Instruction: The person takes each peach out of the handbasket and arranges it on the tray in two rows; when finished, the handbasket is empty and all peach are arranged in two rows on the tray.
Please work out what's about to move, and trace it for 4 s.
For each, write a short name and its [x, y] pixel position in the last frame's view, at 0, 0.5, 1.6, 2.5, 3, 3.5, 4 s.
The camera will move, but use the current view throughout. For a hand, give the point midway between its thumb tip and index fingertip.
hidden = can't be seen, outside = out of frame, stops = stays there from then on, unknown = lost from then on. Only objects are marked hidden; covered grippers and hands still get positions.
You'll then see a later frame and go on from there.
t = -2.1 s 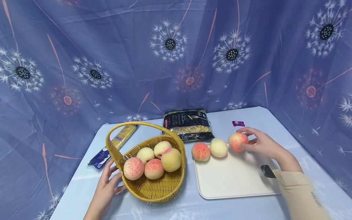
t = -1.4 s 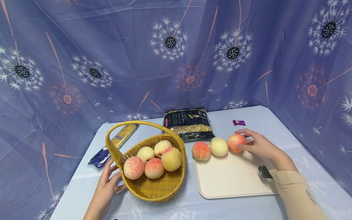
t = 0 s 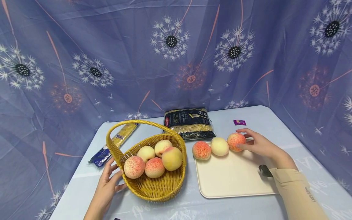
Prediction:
right hand: [238, 139] [240, 138] [221, 135] [171, 155] [143, 166] [137, 161] [134, 163]

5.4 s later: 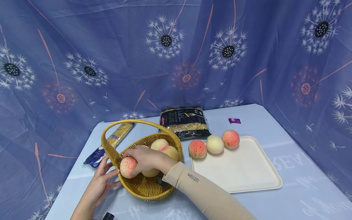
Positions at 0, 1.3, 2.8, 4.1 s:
pink speckled peach: [130, 167] [129, 166] [144, 169] [209, 145]
right hand: [124, 169] [122, 167] [140, 169] [211, 145]

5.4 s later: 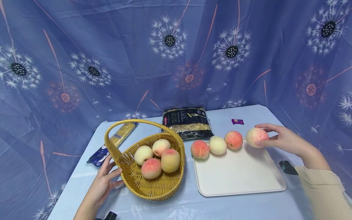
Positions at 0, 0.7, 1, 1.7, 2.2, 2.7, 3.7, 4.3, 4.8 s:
right hand: [259, 136] [252, 141] [249, 140] [250, 139] [250, 137] [239, 131] [186, 152] [156, 168] [141, 169]

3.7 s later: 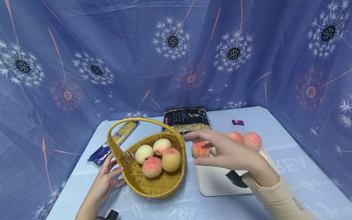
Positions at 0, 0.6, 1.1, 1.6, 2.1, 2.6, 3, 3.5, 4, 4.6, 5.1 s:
red and cream speckled peach: [152, 167] [152, 167] [152, 167] [152, 167] [148, 170] [147, 174] [146, 176] [145, 178] [145, 174] [146, 170] [161, 162]
right hand: [189, 151] [159, 166] [143, 167] [140, 170] [145, 175] [144, 177] [141, 180] [141, 183] [141, 178] [142, 173] [158, 164]

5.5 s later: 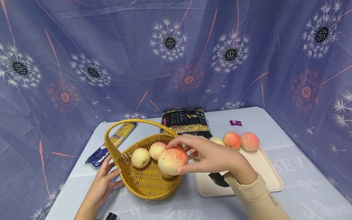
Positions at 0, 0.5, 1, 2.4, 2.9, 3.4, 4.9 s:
red and cream speckled peach: [173, 161] [193, 155] [203, 155] [202, 167] [203, 169] [205, 170] [203, 168]
right hand: [171, 162] [193, 156] [203, 155] [202, 168] stops

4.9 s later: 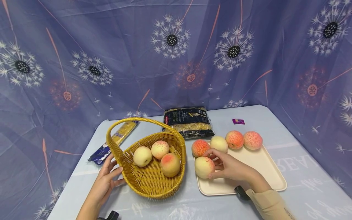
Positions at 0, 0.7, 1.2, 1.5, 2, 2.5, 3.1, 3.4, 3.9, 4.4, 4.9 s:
yellow peach with red blush: [171, 165] [171, 165] [171, 165] [171, 165] [171, 165] [171, 165] hidden hidden hidden [163, 174] [153, 176]
right hand: [207, 168] [208, 167] [207, 157] [195, 155] [171, 166] [154, 171] [151, 170] [156, 171] [161, 168] [160, 175] [149, 179]

